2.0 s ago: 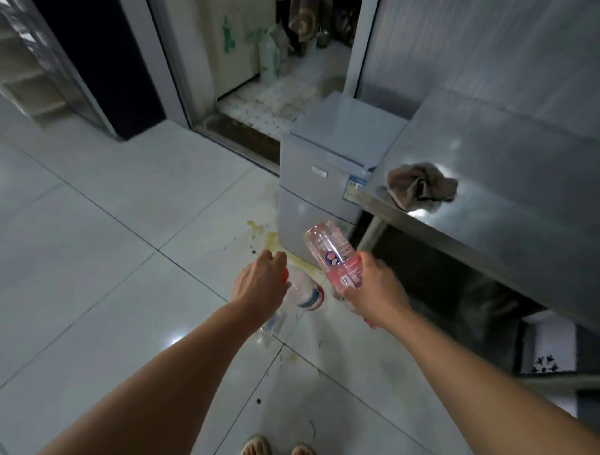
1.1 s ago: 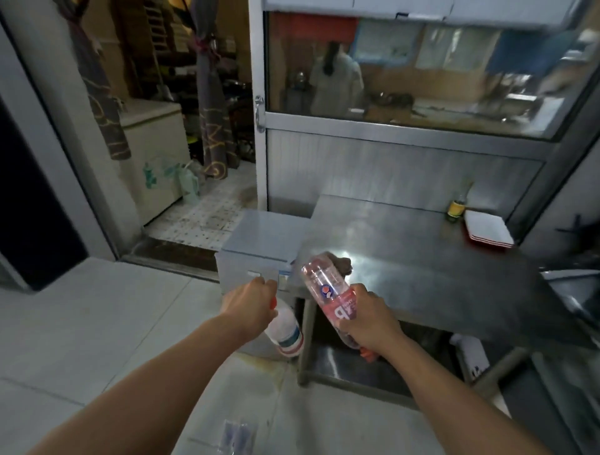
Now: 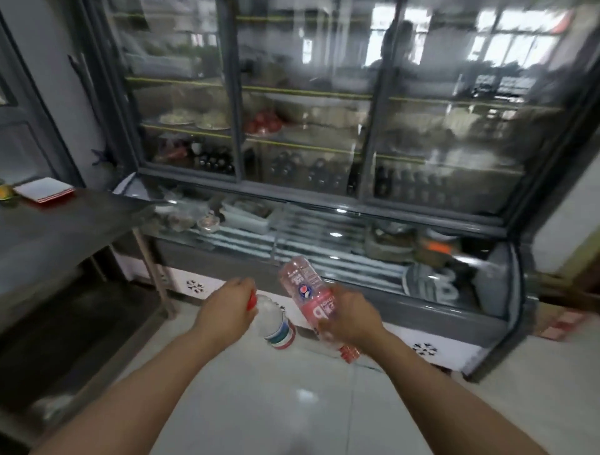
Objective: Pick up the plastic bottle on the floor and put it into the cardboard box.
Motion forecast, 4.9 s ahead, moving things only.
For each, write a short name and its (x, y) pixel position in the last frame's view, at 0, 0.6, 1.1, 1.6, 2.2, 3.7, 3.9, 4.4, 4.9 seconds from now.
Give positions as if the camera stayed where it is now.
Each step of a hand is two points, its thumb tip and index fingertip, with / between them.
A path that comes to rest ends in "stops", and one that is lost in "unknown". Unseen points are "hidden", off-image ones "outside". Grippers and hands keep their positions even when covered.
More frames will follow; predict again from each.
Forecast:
water bottle with red cap: (274, 322) outside outside outside outside outside outside outside (552, 304)
pink-label Pepsi bottle: (314, 302) outside outside outside outside outside outside (591, 258) (546, 292)
left hand: (257, 303)/(253, 293) outside outside outside outside outside outside outside/(598, 264) (551, 294)/(543, 293)
right hand: (316, 321)/(322, 299) outside outside outside outside outside outside outside/(589, 253) (555, 293)/(542, 288)

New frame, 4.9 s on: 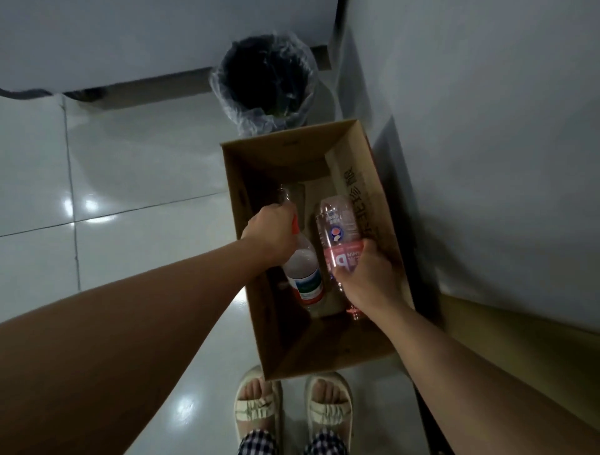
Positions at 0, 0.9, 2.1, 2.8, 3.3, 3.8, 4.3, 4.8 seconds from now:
water bottle with red cap: (303, 265) (310, 281) (310, 281) hidden hidden hidden hidden hidden
pink-label Pepsi bottle: (343, 251) (342, 274) hidden hidden hidden hidden hidden hidden
left hand: (293, 235)/(294, 216) (301, 248)/(301, 215) unknown
right hand: (334, 266)/(357, 241) (331, 293)/(352, 249) unknown

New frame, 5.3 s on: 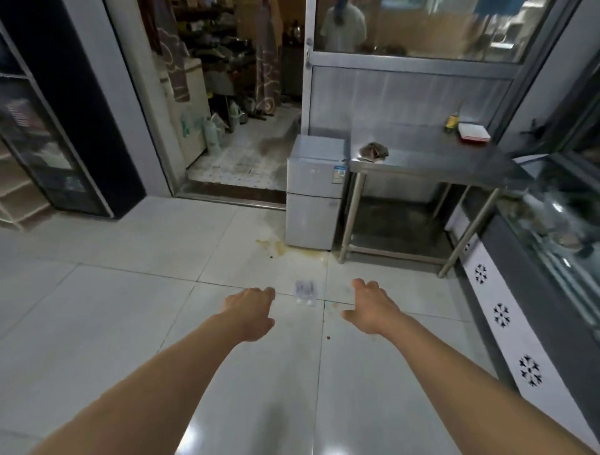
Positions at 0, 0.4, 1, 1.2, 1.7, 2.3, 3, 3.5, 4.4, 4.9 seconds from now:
small clear bottle with blue label: (300, 291) (300, 291) (300, 291) (300, 291) (300, 291) (300, 289) (289, 284) (299, 246) (354, 185) (429, 265)
small clear bottle with blue label: (310, 291) (310, 291) (310, 291) (310, 291) (310, 291) (310, 291) (311, 290) (318, 250) (378, 201) (475, 305)
left hand: (273, 313)/(272, 290) (283, 242)/(281, 233) (302, 235)/(298, 233) (302, 248)/(298, 246) (302, 283)/(297, 280) (305, 289)/(297, 285) (294, 284)/(287, 279) (303, 248)/(295, 241) (349, 193)/(350, 181) (413, 276)/(428, 254)
right hand: (341, 310)/(352, 283) (330, 250)/(342, 240) (328, 236)/(336, 235) (323, 251)/(329, 249) (313, 287)/(319, 284) (308, 297)/(317, 291) (308, 295)/(316, 291) (317, 255)/(325, 249) (371, 207)/(389, 201) (452, 317)/(498, 319)

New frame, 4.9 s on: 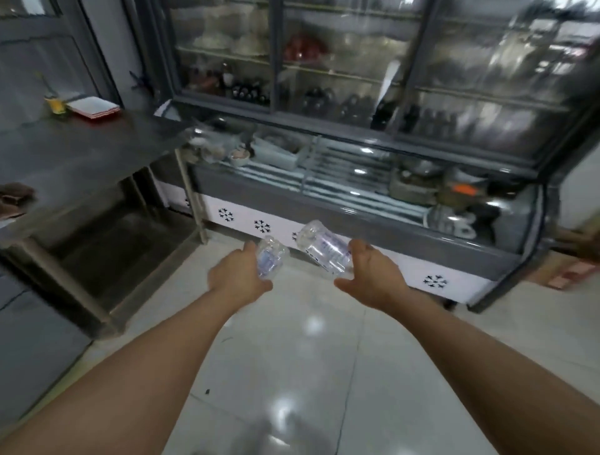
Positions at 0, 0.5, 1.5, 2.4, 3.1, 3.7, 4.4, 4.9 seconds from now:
small clear bottle with blue label: (267, 259) (576, 306) outside outside outside outside outside outside
small clear bottle with blue label: (328, 250) outside outside outside outside outside outside outside
left hand: (270, 281)/(254, 251) (513, 318)/(508, 276) outside outside outside outside outside outside
right hand: (333, 275)/(347, 244) outside outside outside outside outside outside outside

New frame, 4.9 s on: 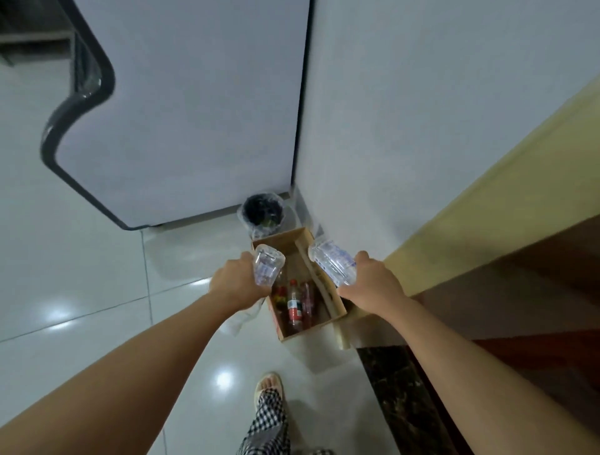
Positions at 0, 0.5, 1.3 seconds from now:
small clear bottle with blue label: (262, 273) (288, 283) (291, 287)
small clear bottle with blue label: (335, 264) (322, 287) (306, 301)
left hand: (272, 284)/(254, 262) (295, 284)/(280, 274) (289, 285)/(280, 275)
right hand: (338, 288)/(356, 269) (320, 298)/(332, 287) (300, 310)/(311, 293)

